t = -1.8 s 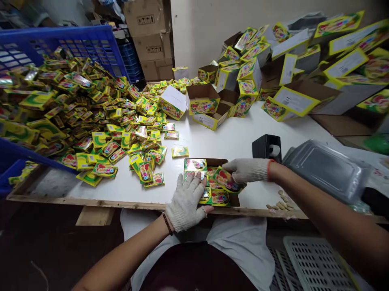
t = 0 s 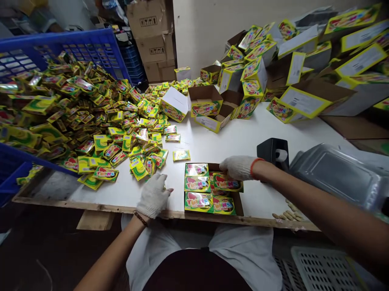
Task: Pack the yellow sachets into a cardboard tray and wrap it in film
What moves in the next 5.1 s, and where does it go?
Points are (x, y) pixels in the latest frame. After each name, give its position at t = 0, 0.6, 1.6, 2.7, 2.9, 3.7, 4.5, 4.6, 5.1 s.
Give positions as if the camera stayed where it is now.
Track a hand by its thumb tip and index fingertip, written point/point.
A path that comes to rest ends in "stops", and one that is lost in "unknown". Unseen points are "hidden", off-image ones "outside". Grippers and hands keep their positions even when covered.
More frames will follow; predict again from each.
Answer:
yellow sachet: (226, 184) (219, 191) (220, 189) (220, 189) (220, 189) hidden hidden hidden hidden
yellow sachet: (157, 186) (158, 187) (221, 172) (216, 176) (219, 176) (219, 176) (219, 176) (219, 176) hidden
yellow sachet: (139, 169) (139, 169) (139, 169) (134, 167) (145, 167) (154, 166) (206, 179) (206, 180) (216, 183)
left hand: (170, 189)/(166, 180) (158, 191)/(151, 184) (208, 196)/(200, 174) (143, 172)/(129, 166) (153, 172)/(151, 166) (157, 172)/(150, 171) (206, 190)/(201, 177) (207, 190)/(200, 177) (212, 195)/(204, 175)
right hand: (229, 175)/(227, 174) (215, 185)/(212, 180) (224, 170)/(221, 167) (222, 178)/(215, 178) (215, 170)/(203, 163) (226, 197)/(223, 194) (228, 197)/(224, 199) (230, 204)/(221, 195) (224, 204)/(215, 197)

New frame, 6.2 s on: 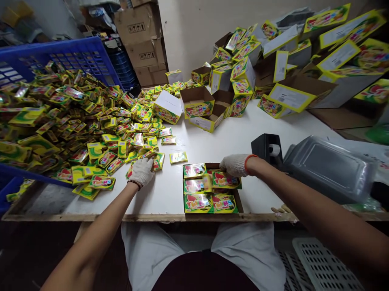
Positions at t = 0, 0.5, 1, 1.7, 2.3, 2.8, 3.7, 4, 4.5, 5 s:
yellow sachet: (226, 179) (235, 175) (225, 180) hidden hidden hidden hidden hidden hidden hidden
yellow sachet: (153, 164) (204, 173) (208, 181) (216, 174) (222, 162) (224, 160) (212, 171) hidden hidden hidden
yellow sachet: (178, 158) (178, 158) (178, 158) (178, 158) (178, 158) (178, 158) (178, 158) (180, 158) (197, 169) (217, 169)
left hand: (152, 170)/(152, 161) (201, 189)/(198, 166) (202, 192)/(196, 171) (211, 184)/(208, 163) (213, 160)/(209, 157) (222, 183)/(221, 172) (181, 163)/(183, 155) (178, 164)/(178, 155) (192, 168)/(196, 164) unknown
right hand: (230, 175)/(228, 176) (236, 170)/(235, 171) (223, 175)/(226, 173) (217, 176)/(215, 177) (226, 162)/(224, 158) (230, 164)/(225, 158) (219, 175)/(216, 173) (218, 179)/(214, 169) (222, 178)/(215, 172) (221, 171)/(219, 168)

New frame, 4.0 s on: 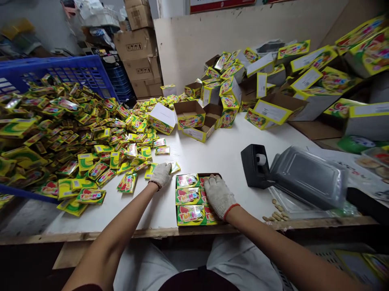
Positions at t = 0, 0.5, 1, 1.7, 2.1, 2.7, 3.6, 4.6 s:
yellow sachet: (173, 168) (189, 180) (208, 179) (208, 184) (208, 184) hidden hidden hidden
yellow sachet: (128, 183) (128, 183) (128, 183) (127, 181) (148, 180) (207, 188) (205, 185) hidden
yellow sachet: (150, 171) (150, 171) (150, 171) (150, 171) (150, 171) (150, 171) (157, 170) (205, 187)
left hand: (171, 174)/(171, 166) (184, 179)/(188, 175) unknown
right hand: (209, 189)/(206, 179) (213, 188)/(207, 182) (211, 181)/(209, 178) (208, 204)/(203, 199) (207, 191)/(203, 188) (213, 180)/(213, 183) (208, 181)/(205, 178) (206, 192)/(203, 183)

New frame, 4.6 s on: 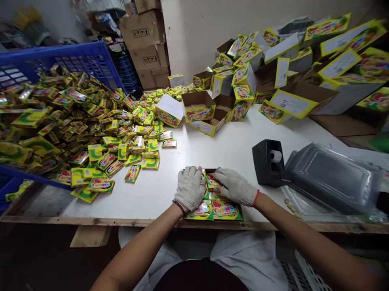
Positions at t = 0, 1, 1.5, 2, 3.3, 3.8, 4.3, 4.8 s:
yellow sachet: (132, 173) (132, 173) (132, 173) (130, 173) hidden hidden hidden (215, 170)
left hand: (205, 181)/(201, 169) (231, 213)/(220, 204) (233, 223)/(222, 211) (140, 178)/(126, 171) unknown
right hand: (214, 188)/(211, 179) (224, 181)/(218, 177) (220, 189)/(216, 178) (216, 190)/(211, 178) unknown

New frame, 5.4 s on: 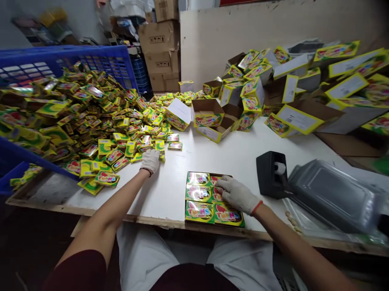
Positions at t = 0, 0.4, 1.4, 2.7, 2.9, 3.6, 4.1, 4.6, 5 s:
yellow sachet: (158, 157) (200, 173) hidden hidden hidden hidden hidden hidden hidden
clear plastic lid: (336, 192) (336, 192) (336, 192) (341, 189) (349, 157) (291, 167) (286, 177) (238, 158) (215, 185)
clear plastic lid: hidden hidden hidden hidden hidden (274, 161) (277, 157) (239, 152) (239, 152)
left hand: (158, 157)/(159, 154) (190, 175)/(194, 171) (216, 188)/(213, 172) (220, 189)/(218, 175) (244, 178)/(227, 159) (302, 193)/(281, 173) (286, 180)/(272, 167) (213, 134)/(212, 136) (195, 160)/(196, 161)
right hand: (219, 191)/(216, 190) (222, 181)/(219, 170) (220, 181)/(217, 172) (355, 194)/(350, 195) (375, 168)/(368, 169) (280, 181)/(277, 190) (279, 173)/(277, 180) (291, 154)/(285, 159) (232, 165)/(229, 160)

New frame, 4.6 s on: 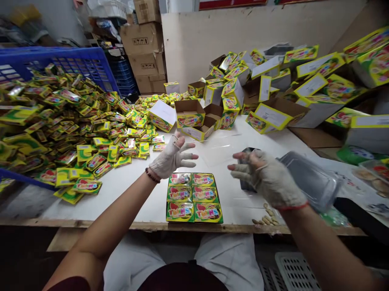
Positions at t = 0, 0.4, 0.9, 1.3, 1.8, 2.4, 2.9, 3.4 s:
clear plastic lid: (210, 158) (193, 184) (194, 197) (195, 196) (198, 194) stops
strip of clear tape: hidden hidden hidden hidden hidden hidden (266, 198) (218, 192)
left hand: (184, 136)/(186, 137) (176, 161)/(177, 162) (183, 179)/(183, 177) (214, 199)/(215, 182) (219, 212)/(216, 183) (214, 208)/(214, 183) (216, 209)/(215, 182) (217, 200)/(215, 183)
right hand: (249, 151)/(247, 156) (209, 164)/(208, 159) (208, 176)/(204, 176) (218, 210)/(217, 193) (221, 219)/(223, 217) (262, 178)/(261, 184) (264, 201)/(264, 207) (218, 198)/(225, 197)

